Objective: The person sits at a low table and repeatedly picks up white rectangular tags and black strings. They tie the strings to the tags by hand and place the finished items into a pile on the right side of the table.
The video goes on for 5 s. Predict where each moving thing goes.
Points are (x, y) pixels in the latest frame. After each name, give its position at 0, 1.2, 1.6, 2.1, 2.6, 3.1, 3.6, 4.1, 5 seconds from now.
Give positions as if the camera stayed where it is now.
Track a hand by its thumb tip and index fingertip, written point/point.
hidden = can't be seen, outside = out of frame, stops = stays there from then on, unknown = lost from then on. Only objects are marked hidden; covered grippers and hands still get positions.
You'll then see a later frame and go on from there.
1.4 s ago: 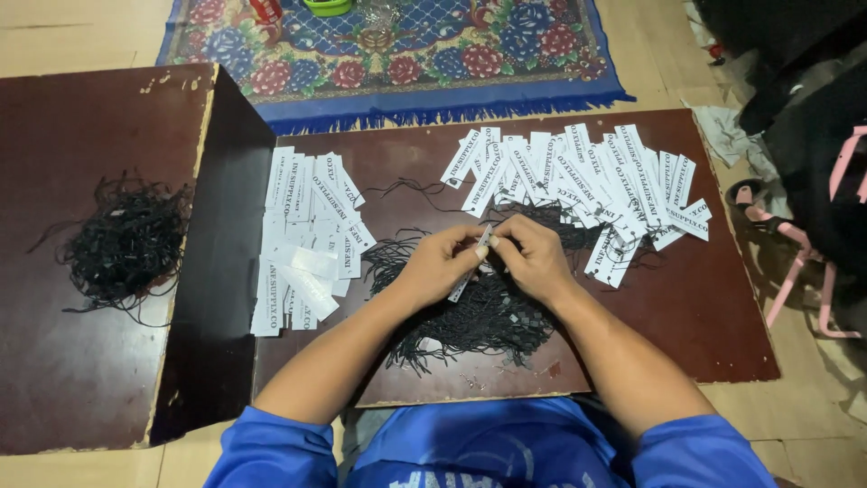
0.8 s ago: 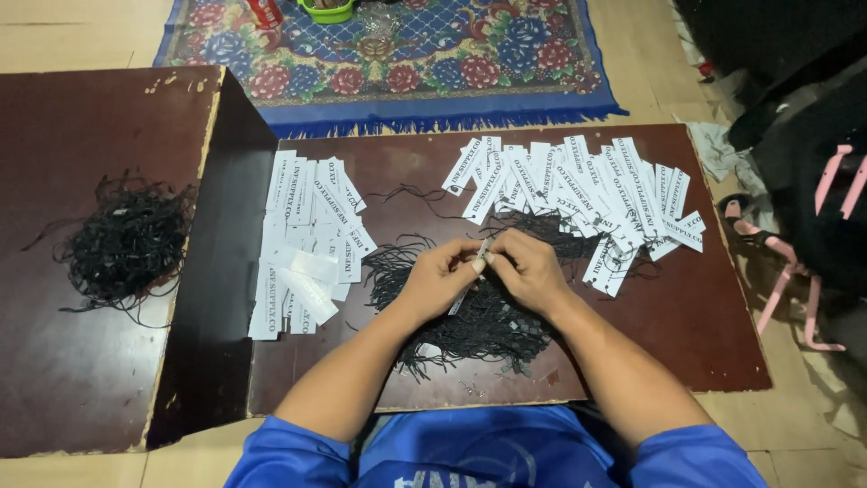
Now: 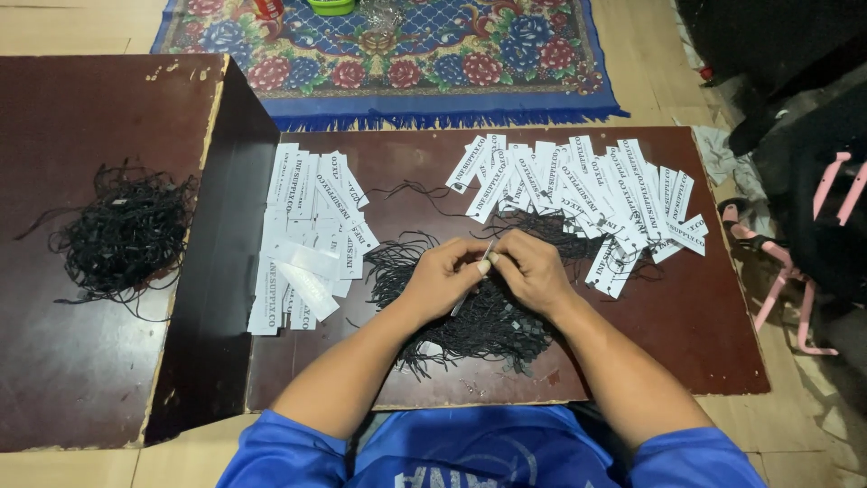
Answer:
white printed tag: (470, 282) (471, 279) (469, 281) (468, 289) (466, 294) (468, 296) (468, 297) (462, 299) (478, 260)
left hand: (484, 264)/(492, 247) (483, 261)/(488, 252) (483, 263)/(488, 251) (480, 254)/(487, 251) (477, 262)/(481, 264) (475, 259)/(478, 267) (476, 260)/(478, 266) (475, 255)/(476, 265) (460, 241)/(463, 250)
right hand: (487, 252)/(492, 259) (492, 255)/(494, 261) (491, 255)/(492, 260) (491, 255)/(492, 261) (486, 264)/(488, 269) (485, 266)/(484, 270) (485, 264)/(482, 267) (480, 266)/(474, 252) (491, 261)/(494, 266)

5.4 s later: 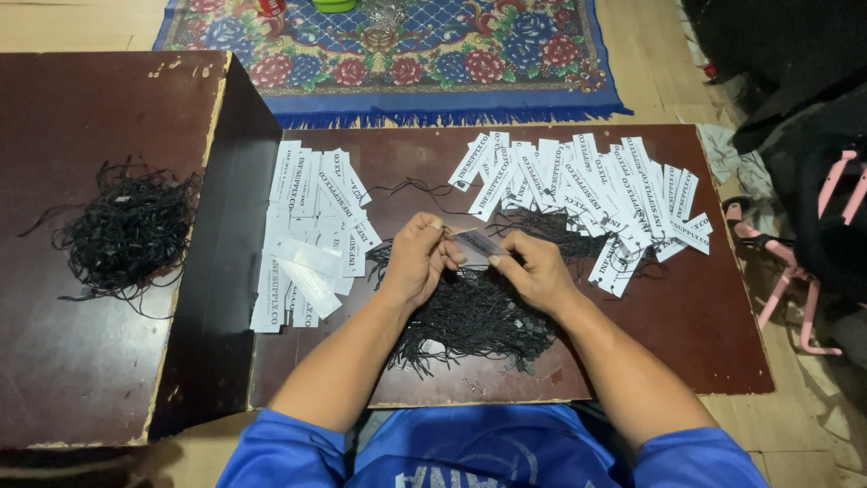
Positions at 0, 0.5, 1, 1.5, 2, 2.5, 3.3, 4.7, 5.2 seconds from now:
white printed tag: (481, 247) (512, 205) (573, 172) (630, 165) hidden hidden hidden hidden hidden
black string: (458, 233) (482, 238) (525, 229) (615, 236) hidden hidden hidden hidden hidden
black string: hidden hidden hidden hidden hidden (487, 264) (496, 240) hidden hidden
left hand: (439, 225)/(441, 229) (461, 242)/(456, 246) (454, 239)/(444, 245) (434, 224)/(438, 228) (439, 227)/(439, 228) (439, 232)/(442, 231) (470, 256)/(469, 256) (486, 262)/(466, 281) (487, 265)/(463, 280)
right hand: (495, 255)/(502, 260) (514, 238)/(510, 240) (565, 207)/(562, 212) (637, 195)/(633, 204) (525, 240)/(522, 231) (499, 268)/(506, 263) (522, 237)/(514, 236) (479, 267)/(479, 271) (479, 265)/(480, 273)

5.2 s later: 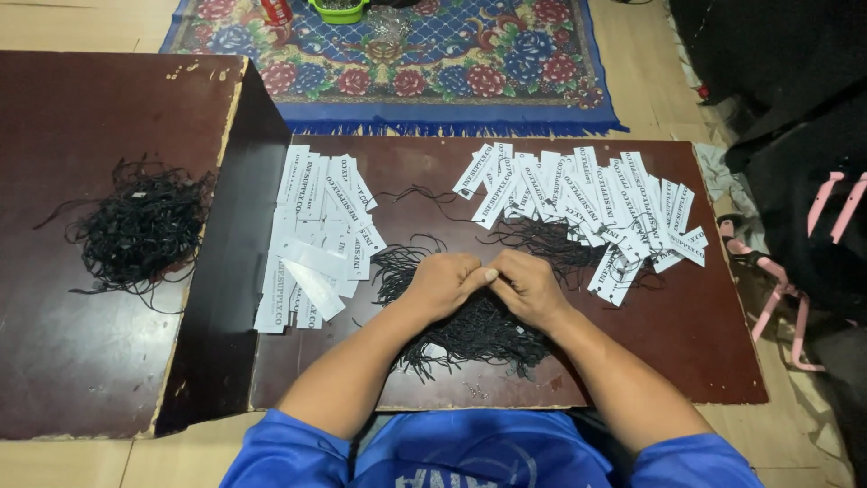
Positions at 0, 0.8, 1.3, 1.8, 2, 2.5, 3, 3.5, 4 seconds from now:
white printed tag: hidden hidden hidden hidden hidden (333, 181) (339, 169) (368, 172) (376, 166)
left hand: (493, 271)/(469, 285) (372, 205)/(340, 196) (353, 211)/(331, 201) (335, 209)/(316, 200) (327, 209)/(312, 197) (324, 207)/(324, 201) (325, 198)/(328, 183) (347, 193)/(345, 177) (366, 189)/(361, 195)
right hand: (485, 271)/(485, 279) (509, 251)/(509, 254) stops

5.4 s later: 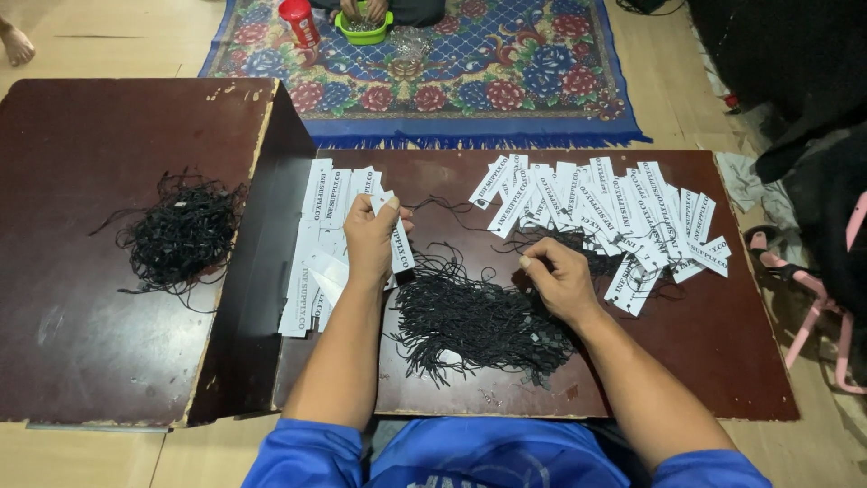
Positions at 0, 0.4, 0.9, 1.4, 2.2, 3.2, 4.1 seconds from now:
white printed tag: (394, 233) (416, 247) (448, 264) (460, 273) (482, 285) (487, 294) (487, 296)
left hand: (396, 201)/(387, 206) (402, 209)/(432, 214) (452, 225)/(475, 226) (472, 242)/(479, 242) (498, 265)/(506, 258) (505, 274)/(511, 258) (504, 276)/(507, 263)

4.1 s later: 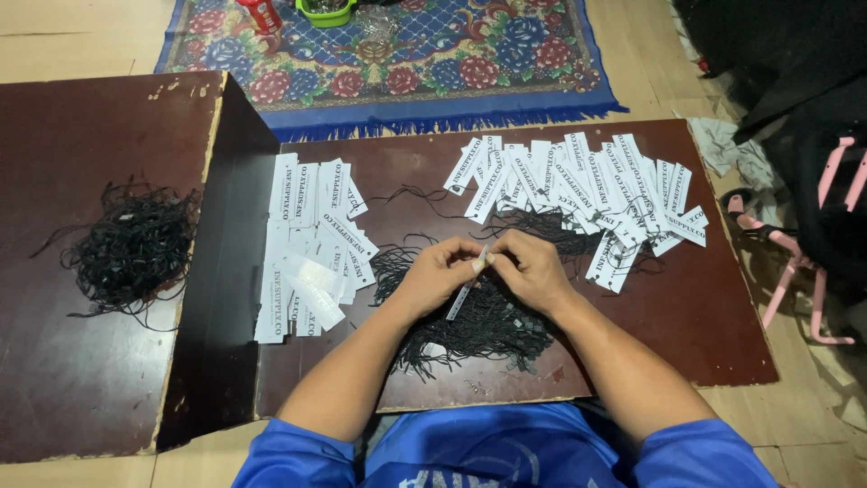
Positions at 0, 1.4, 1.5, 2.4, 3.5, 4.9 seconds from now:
white printed tag: (466, 286) (470, 298) (472, 298) (477, 299) stops

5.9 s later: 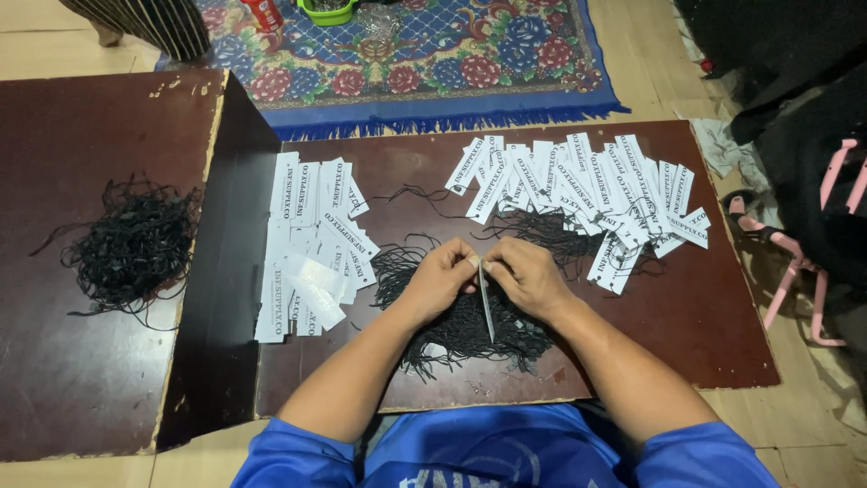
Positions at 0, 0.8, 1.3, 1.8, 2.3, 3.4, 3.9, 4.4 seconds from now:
white printed tag: (486, 300) (463, 300) (463, 300) (470, 300) (468, 299) (469, 299) (457, 297) (460, 291)
left hand: (478, 260)/(479, 265) (474, 259)/(478, 262) (474, 259)/(478, 261) (476, 258)/(479, 262) (477, 261)/(481, 265) (481, 262)/(482, 264) (472, 256)/(476, 264) (461, 248)/(467, 254)

